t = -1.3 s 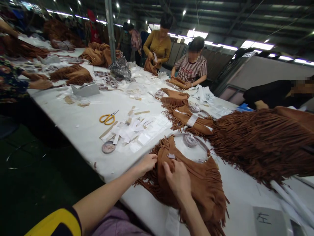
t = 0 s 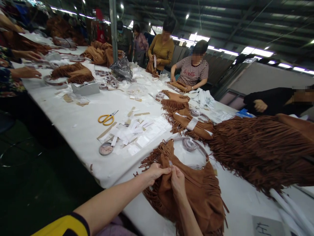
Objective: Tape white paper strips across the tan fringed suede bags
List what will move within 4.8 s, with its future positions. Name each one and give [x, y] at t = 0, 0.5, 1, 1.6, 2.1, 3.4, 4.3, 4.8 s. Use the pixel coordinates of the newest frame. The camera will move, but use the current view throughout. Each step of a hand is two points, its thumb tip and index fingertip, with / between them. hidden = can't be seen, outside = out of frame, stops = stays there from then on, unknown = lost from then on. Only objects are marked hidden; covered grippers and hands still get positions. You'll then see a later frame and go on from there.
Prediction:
tan fringed suede bag: [184, 187] [180, 189] [185, 192] [184, 195] [183, 195] [182, 194] [186, 197] [186, 195]
left hand: [174, 169]/[171, 169] [154, 171]/[147, 170] [157, 172]/[155, 174] [154, 177]/[154, 178] [164, 175]/[158, 181] [154, 173]/[150, 176] [161, 173]/[157, 175] [169, 175]/[166, 175]
right hand: [174, 164]/[169, 168] [180, 180]/[183, 186] [166, 167]/[169, 175] [167, 167]/[167, 173] [165, 166]/[165, 173] outside [153, 183]/[159, 180] [162, 177]/[161, 179]

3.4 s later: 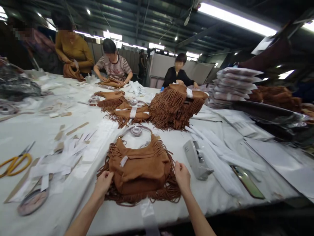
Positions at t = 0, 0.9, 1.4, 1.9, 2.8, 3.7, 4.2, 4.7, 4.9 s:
left hand: [113, 171]/[112, 176] [115, 166]/[115, 170] [121, 162]/[122, 164] [121, 166]/[118, 168] [110, 176]/[109, 181] unknown
right hand: [177, 161]/[174, 165] [113, 179]/[119, 173] [119, 168]/[119, 171] [128, 165]/[130, 165] [129, 165]/[132, 164] [171, 160]/[169, 166] [161, 157]/[164, 161] [164, 158]/[167, 161] [165, 159]/[167, 162]

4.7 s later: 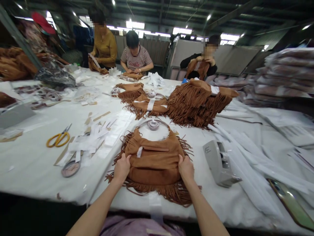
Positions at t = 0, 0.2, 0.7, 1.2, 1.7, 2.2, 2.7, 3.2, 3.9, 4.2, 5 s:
left hand: [128, 158]/[125, 161] [127, 159]/[124, 162] [126, 159]/[122, 162] [125, 159]/[121, 162] [125, 160]/[121, 163] [126, 159]/[120, 161] [123, 171]/[129, 165] [133, 185]/[137, 166] [136, 182]/[130, 177] [136, 178]/[132, 174] [148, 189]/[144, 179]
right hand: [181, 158]/[184, 162] [181, 159]/[184, 163] [180, 162]/[183, 166] [180, 162]/[183, 167] [180, 162]/[183, 166] [180, 161]/[183, 165] [180, 162]/[183, 165] [169, 184]/[172, 170] [165, 179]/[170, 180] [164, 175]/[169, 176] [155, 183]/[162, 183]

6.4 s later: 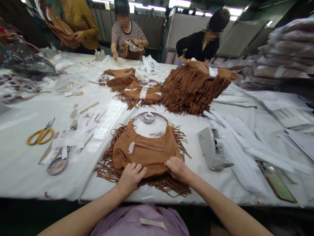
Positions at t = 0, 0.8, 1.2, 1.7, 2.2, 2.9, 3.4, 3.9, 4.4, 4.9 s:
left hand: [140, 174]/[146, 168] [127, 171]/[125, 169] [121, 172]/[122, 161] [113, 167]/[121, 158] [114, 157]/[118, 154] [112, 167]/[114, 165] [132, 188]/[136, 176] [124, 172]/[124, 175] [131, 182]/[139, 172] [138, 188]/[142, 178]
right hand: [169, 167]/[168, 169] [162, 175]/[163, 175] [162, 170]/[158, 168] [114, 171]/[121, 164] [118, 167]/[120, 167] [124, 173]/[124, 169] [161, 184]/[158, 179] [162, 176]/[165, 179] [159, 183]/[155, 176] [158, 185]/[152, 181]

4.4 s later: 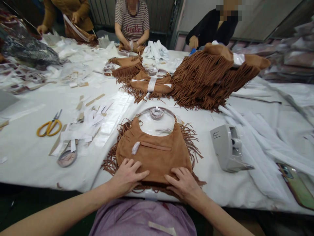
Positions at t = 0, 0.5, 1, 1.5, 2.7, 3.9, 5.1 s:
left hand: [140, 179]/[149, 170] [147, 187]/[152, 177] [151, 193]/[152, 170] [153, 173]/[149, 168] [137, 157]/[135, 156] [156, 172]/[168, 164] unknown
right hand: [169, 182]/[165, 175] [170, 185]/[162, 181] [164, 181]/[161, 177] [162, 175]/[168, 172] [166, 160]/[168, 162] [165, 164]/[168, 160] [266, 174]/[266, 174]

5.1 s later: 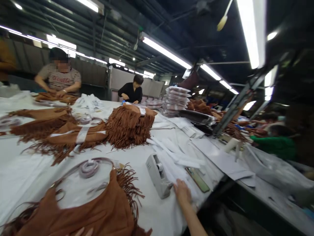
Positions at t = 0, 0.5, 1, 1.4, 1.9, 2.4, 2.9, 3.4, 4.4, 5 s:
long white paper strip: [172, 174] [181, 167] [75, 218] outside outside outside outside outside outside outside
right hand: [176, 180]/[177, 179] [188, 185]/[188, 180] [128, 208]/[129, 199] [94, 225]/[89, 224] [100, 229]/[100, 232] [116, 222]/[111, 222] [114, 219]/[112, 218] outside outside outside

